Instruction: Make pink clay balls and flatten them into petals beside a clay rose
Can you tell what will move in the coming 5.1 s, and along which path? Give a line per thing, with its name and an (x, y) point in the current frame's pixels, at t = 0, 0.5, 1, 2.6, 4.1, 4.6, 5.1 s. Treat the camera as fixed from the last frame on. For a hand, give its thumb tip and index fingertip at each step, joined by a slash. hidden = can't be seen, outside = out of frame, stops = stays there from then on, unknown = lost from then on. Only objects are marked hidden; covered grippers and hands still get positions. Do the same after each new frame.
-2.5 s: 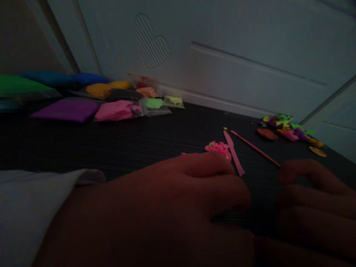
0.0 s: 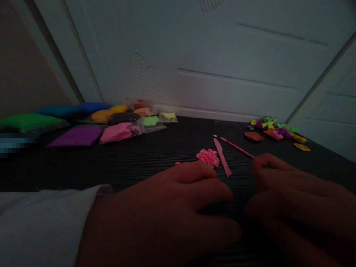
small pink clay ball: (178, 164) (178, 164) (178, 164) (188, 185) hidden hidden hidden
left hand: outside/(240, 244) outside/(246, 243) (224, 253)/(243, 223) (183, 186)/(192, 181) (195, 188)/(194, 178) (197, 188)/(188, 185) (189, 182)/(190, 187)
right hand: (261, 217)/(257, 230) (250, 164)/(239, 163) (250, 168)/(238, 164) (252, 176)/(243, 173) unknown

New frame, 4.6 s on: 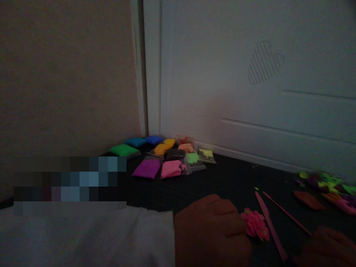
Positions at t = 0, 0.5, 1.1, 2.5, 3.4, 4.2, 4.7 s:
left hand: (251, 259)/(239, 249) (245, 250)/(242, 253) (246, 256)/(248, 253) (246, 263)/(237, 258) (245, 259)/(242, 255) outside/(280, 214) (265, 260)/(274, 216)

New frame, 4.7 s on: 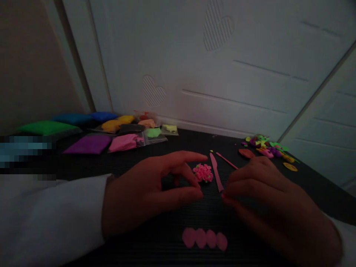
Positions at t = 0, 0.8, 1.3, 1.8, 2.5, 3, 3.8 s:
small pink clay ball: (222, 195) (225, 199) (226, 201) (227, 201) (230, 207) (229, 206) (227, 206)
left hand: (198, 194)/(209, 161) (191, 184)/(201, 177) (191, 186)/(202, 182) (190, 186)/(202, 185) (187, 188)/(201, 186) (189, 187)/(203, 183) (186, 189)/(202, 181)
right hand: (231, 201)/(224, 198) (241, 208)/(224, 205) (242, 205)/(233, 209) (234, 205)/(225, 204) (246, 213)/(230, 212) (245, 217)/(232, 220) (253, 213)/(228, 208)

